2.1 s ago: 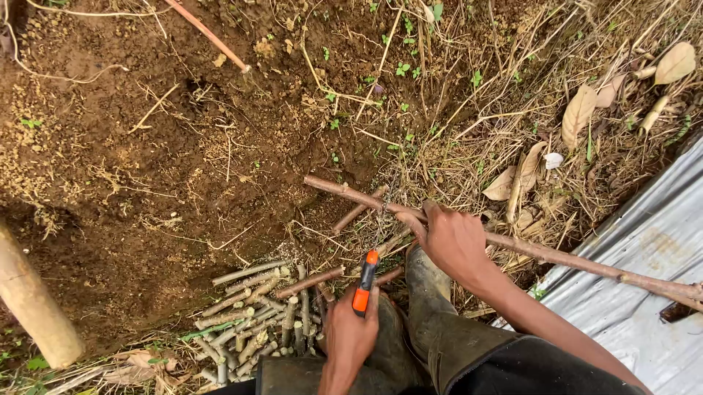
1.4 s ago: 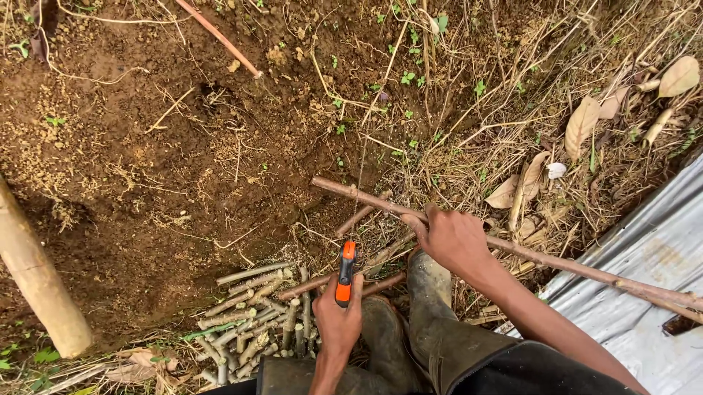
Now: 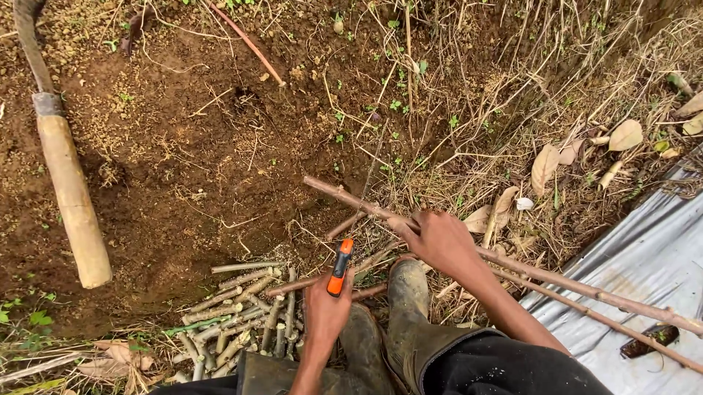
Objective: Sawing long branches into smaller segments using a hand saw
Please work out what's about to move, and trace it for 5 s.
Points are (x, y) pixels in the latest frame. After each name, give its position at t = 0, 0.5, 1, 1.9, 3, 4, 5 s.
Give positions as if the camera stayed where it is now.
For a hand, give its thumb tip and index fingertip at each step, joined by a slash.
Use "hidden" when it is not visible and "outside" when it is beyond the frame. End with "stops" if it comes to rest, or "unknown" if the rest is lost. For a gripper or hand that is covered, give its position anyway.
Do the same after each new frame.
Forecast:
hand saw with orange and black handle: (346, 250) (346, 245) (348, 241) (346, 277) (345, 281) (339, 285) (290, 262)
long forked brown branch: (494, 258) (479, 249) (498, 257) (471, 251) (470, 250) (471, 253) (486, 270)
left hand: (354, 275)/(349, 293) (348, 273)/(345, 288) (348, 275)/(345, 286) (348, 301)/(340, 322) (348, 306)/(339, 328) (340, 311)/(328, 335) (301, 289)/(297, 308)
right hand: (395, 226)/(420, 242) (384, 213)/(403, 225) (379, 218)/(407, 225) (382, 224)/(403, 229) (387, 229)/(401, 222) (388, 226)/(401, 220) (406, 239)/(414, 251)

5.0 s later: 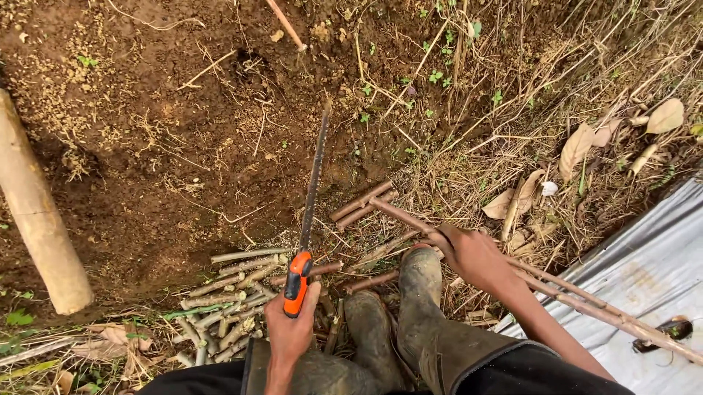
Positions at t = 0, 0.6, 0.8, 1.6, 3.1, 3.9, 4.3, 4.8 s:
hand saw with orange and black handle: (302, 259) (339, 256) (352, 261) (372, 248) (380, 218) (382, 215) (348, 287) (379, 220)
long forked brown branch: (527, 279) (502, 256) stops
left hand: (315, 291)/(311, 311) (348, 294)/(339, 294) (358, 299)/(349, 295) (366, 290)/(355, 286) (376, 258)/(368, 256) (376, 255)/(368, 252) (345, 325)/(334, 317) (373, 257)/(365, 251)
right hand: (434, 237)/(441, 249) (394, 207)/(403, 207) (394, 205)/(407, 207) (402, 207)/(423, 229) (407, 216)/(423, 217) (408, 215)/(422, 217) (411, 211)/(422, 220) (415, 224)/(439, 220)

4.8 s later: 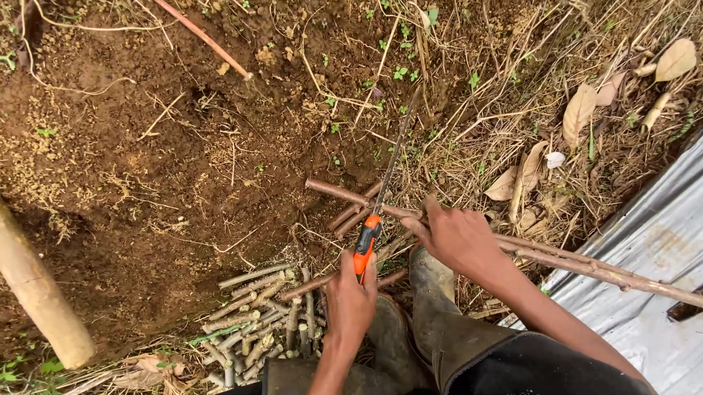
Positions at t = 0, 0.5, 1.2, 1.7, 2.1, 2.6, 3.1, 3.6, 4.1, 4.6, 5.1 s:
hand saw with orange and black handle: (372, 225) (354, 281) (358, 274) (357, 272) (373, 225) (364, 257) (352, 288) (359, 263) (371, 232) (374, 217) (366, 248)
left hand: (371, 264)/(362, 258) (357, 318)/(345, 327) (358, 311)/(348, 310) (357, 310)/(351, 317) (371, 265)/(363, 263) (366, 295)/(355, 288) (354, 322)/(343, 323) (359, 298)/(355, 305) (371, 268)/(365, 274) (377, 252)/(370, 256) (368, 279)/(362, 281)

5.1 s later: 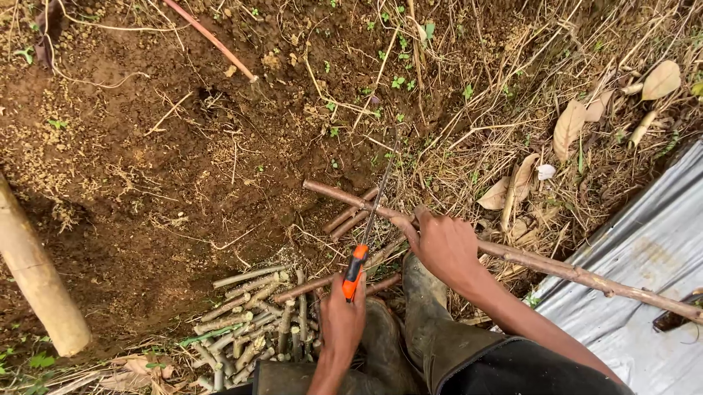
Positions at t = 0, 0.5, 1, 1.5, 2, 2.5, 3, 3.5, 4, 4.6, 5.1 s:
hand saw with orange and black handle: (360, 253) (354, 274) (351, 288) (360, 260) (367, 230) (368, 219) (339, 269) (318, 279) (337, 280) (364, 263) (363, 264)
long forked brown branch: (501, 251) (500, 252) (496, 248) (497, 249) (501, 251) (529, 267) (527, 258) (510, 263) (506, 264) (493, 256) (494, 256)
left hand: (362, 284)/(355, 285) (356, 304)/(350, 304) (354, 314)/(352, 320) (365, 289)/(360, 295) (373, 274)/(362, 288) (377, 259)/(367, 279) (353, 296)/(348, 315) (339, 300)/(334, 323) (348, 307)/(344, 328) (369, 298)/(361, 319) (363, 305)/(358, 295)
right hand: (399, 221)/(418, 224) (397, 223)/(414, 216) (398, 220)/(421, 225) (402, 221)/(421, 221) (400, 220)/(422, 230) (395, 228)/(417, 221) (417, 231)/(424, 224) (376, 213)/(389, 229) (390, 222)/(416, 220) (385, 223)/(411, 242) (385, 220)/(409, 237)

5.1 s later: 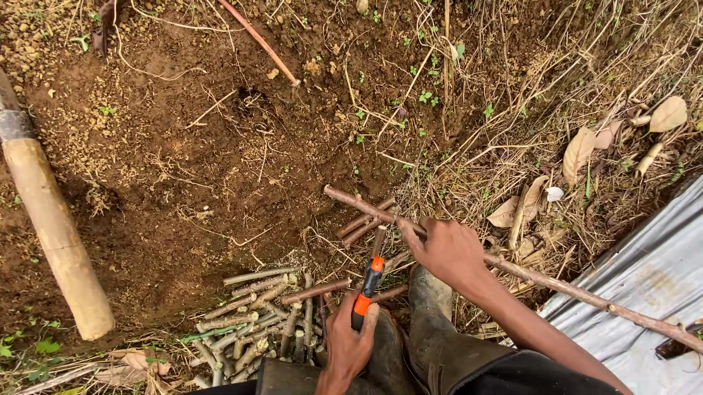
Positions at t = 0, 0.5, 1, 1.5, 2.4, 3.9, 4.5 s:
hand saw with orange and black handle: (377, 267) (377, 265) (376, 268) (375, 269) (384, 233) (383, 230) (379, 241)
long forked brown branch: (511, 268) (511, 268) (510, 267) (510, 266) (525, 270) (548, 280) (545, 278)
left hand: (376, 307)/(370, 297) (376, 308)/(371, 301) (377, 308)/(371, 305) (376, 303)/(373, 311) (387, 268)/(386, 280) (384, 267)/(377, 286) (383, 276)/(377, 299)
right hand: (404, 225)/(426, 243) (404, 224)/(426, 246) (405, 224)/(427, 246) (412, 232)/(432, 249) (409, 229)/(425, 232) (416, 237)/(439, 250) (414, 233)/(434, 241)

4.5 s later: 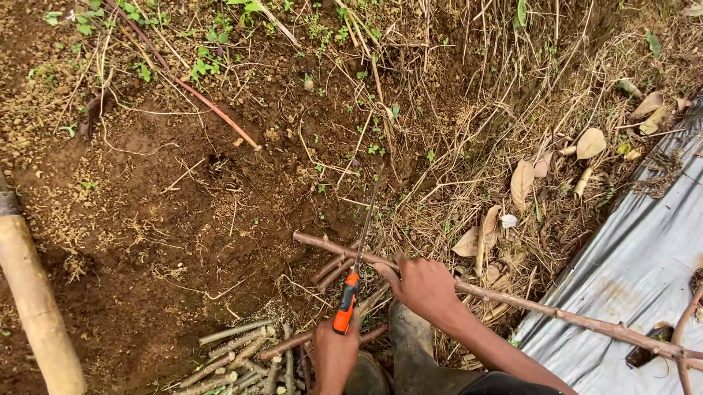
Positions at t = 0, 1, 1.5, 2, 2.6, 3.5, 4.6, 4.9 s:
hand saw with orange and black handle: (351, 281) (349, 334) (351, 340) (349, 341) (341, 343) (350, 305) (353, 317) (339, 303)
long forked brown branch: (497, 296) (480, 289) (477, 285) (475, 283) (476, 285) (471, 288) (478, 285) (494, 291)
left hand: (358, 315)/(354, 340) (352, 361)/(350, 371) (354, 361)/(354, 368) (352, 367)/(351, 372) (344, 369)/(342, 390) (348, 351)/(343, 349) (360, 349)/(358, 358) (350, 334)/(350, 342)
right hand: (379, 267)/(399, 274) (385, 267)/(403, 263) (381, 265)/(399, 255) (377, 264)/(398, 258) stops

